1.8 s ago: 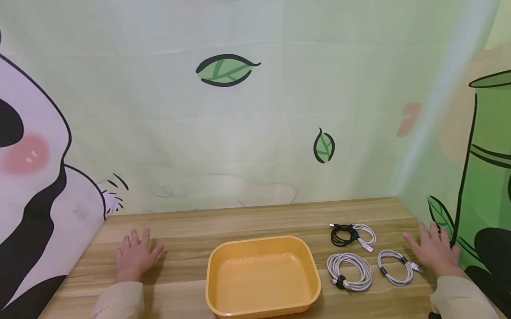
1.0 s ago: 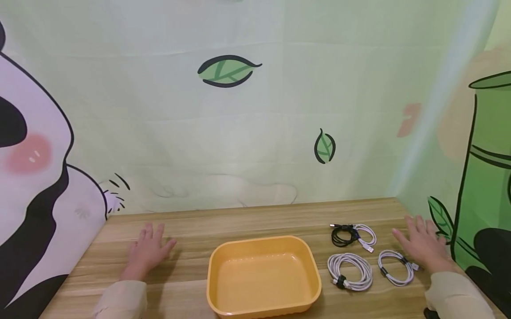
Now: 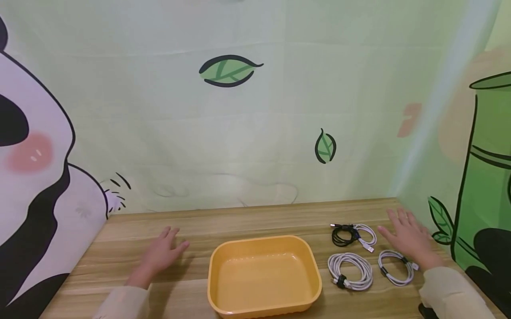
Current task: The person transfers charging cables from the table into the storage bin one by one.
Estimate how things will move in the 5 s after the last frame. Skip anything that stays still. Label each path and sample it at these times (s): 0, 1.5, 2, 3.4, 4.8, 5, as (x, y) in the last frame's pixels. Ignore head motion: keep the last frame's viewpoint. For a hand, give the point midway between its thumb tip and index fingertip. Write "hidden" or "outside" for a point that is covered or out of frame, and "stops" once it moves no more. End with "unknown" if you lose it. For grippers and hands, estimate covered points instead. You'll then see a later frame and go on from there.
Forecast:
left hand: (186, 228) (210, 229) (215, 234) (217, 240) stops
right hand: (370, 212) (353, 217) unknown

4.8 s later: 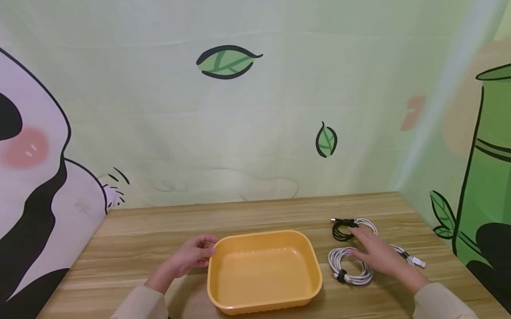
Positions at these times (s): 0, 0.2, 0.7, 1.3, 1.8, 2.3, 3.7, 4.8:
right hand: (338, 233) (338, 234) (338, 237) (340, 239) (341, 241) stops

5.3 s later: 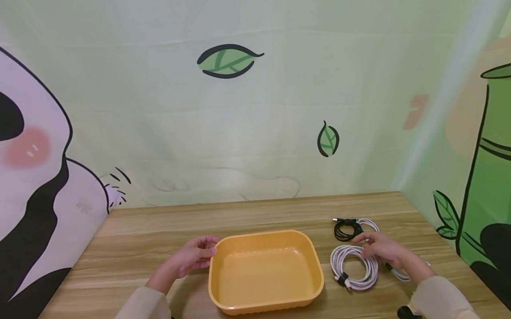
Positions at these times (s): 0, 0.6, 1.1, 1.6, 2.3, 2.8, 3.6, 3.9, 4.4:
large coiled white cable with black strap: (354, 268) (353, 270) (353, 270) (354, 263) (350, 251) (337, 250) (317, 252) (313, 251) (305, 249)
right hand: (346, 242) (345, 245) (346, 246) (349, 241) (346, 232) (334, 230) (316, 232) (313, 232) (307, 232)

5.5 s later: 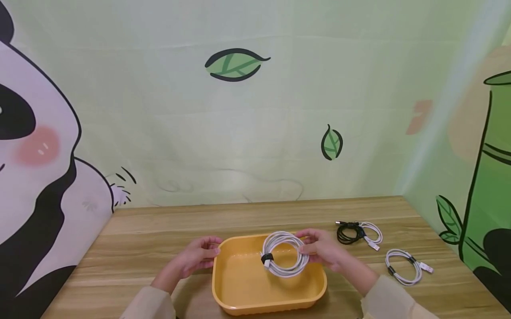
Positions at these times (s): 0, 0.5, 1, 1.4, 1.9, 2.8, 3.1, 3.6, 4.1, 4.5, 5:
large coiled white cable with black strap: (285, 254) (277, 257) (269, 262) (265, 265) (258, 267) (249, 268) (245, 269) stops
right hand: (290, 236) (283, 240) (276, 243) (271, 246) (265, 248) (257, 251) stops

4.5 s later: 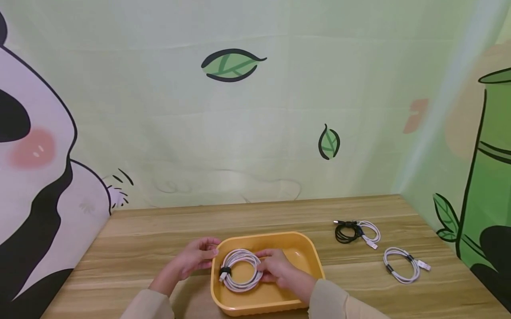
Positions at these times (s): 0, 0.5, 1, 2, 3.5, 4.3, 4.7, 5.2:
right hand: (252, 255) (255, 254) (261, 251) (275, 228) (305, 215) (316, 219) (322, 219) (329, 221)

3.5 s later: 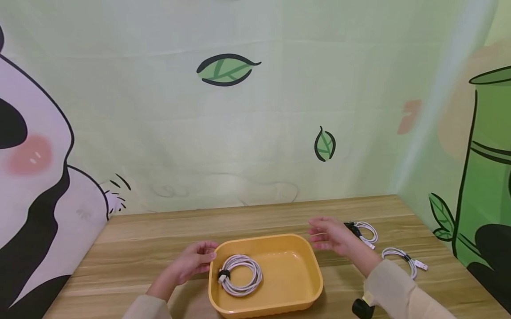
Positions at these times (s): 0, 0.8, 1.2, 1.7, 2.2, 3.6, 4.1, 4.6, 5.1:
right hand: (303, 217) (313, 220) (319, 220) (326, 222) (334, 222) (346, 228) (346, 227) (343, 227) (342, 228)

